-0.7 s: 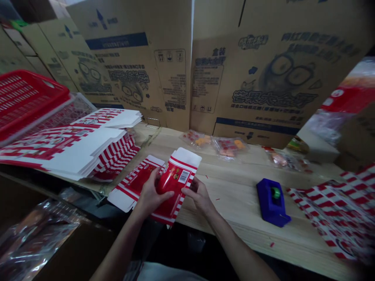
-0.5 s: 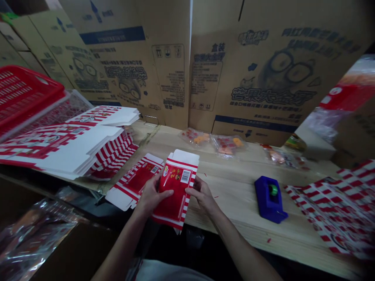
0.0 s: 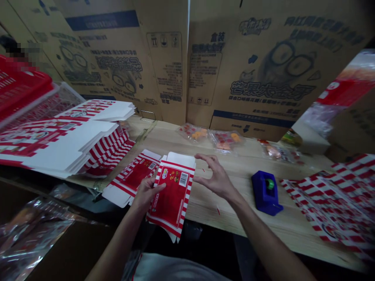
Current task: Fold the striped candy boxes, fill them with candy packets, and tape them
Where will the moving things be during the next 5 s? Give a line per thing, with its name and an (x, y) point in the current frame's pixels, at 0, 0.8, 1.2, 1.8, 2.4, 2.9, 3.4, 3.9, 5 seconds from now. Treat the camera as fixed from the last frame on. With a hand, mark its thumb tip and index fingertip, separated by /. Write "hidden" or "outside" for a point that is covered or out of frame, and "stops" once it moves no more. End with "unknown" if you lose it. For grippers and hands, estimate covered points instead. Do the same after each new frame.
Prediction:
red and white striped candy box: (171, 195) (171, 196) (180, 195) (193, 196) (192, 226) (194, 232) (195, 230) (196, 232) (193, 237)
left hand: (167, 186)/(167, 183) (167, 184)/(167, 181) (171, 185)/(171, 179) (178, 192)/(181, 185) (183, 195)/(184, 189) (186, 200)/(186, 190) (189, 193)/(189, 188) (189, 196)/(189, 198) (186, 207)/(188, 207)
right hand: (193, 178)/(196, 157) (200, 185)/(200, 164) (192, 193)/(188, 191) (203, 190)/(201, 189) (207, 198)/(207, 199) (211, 203)/(208, 194) (210, 198)/(208, 189) (209, 198)/(208, 201) (208, 212)/(206, 212)

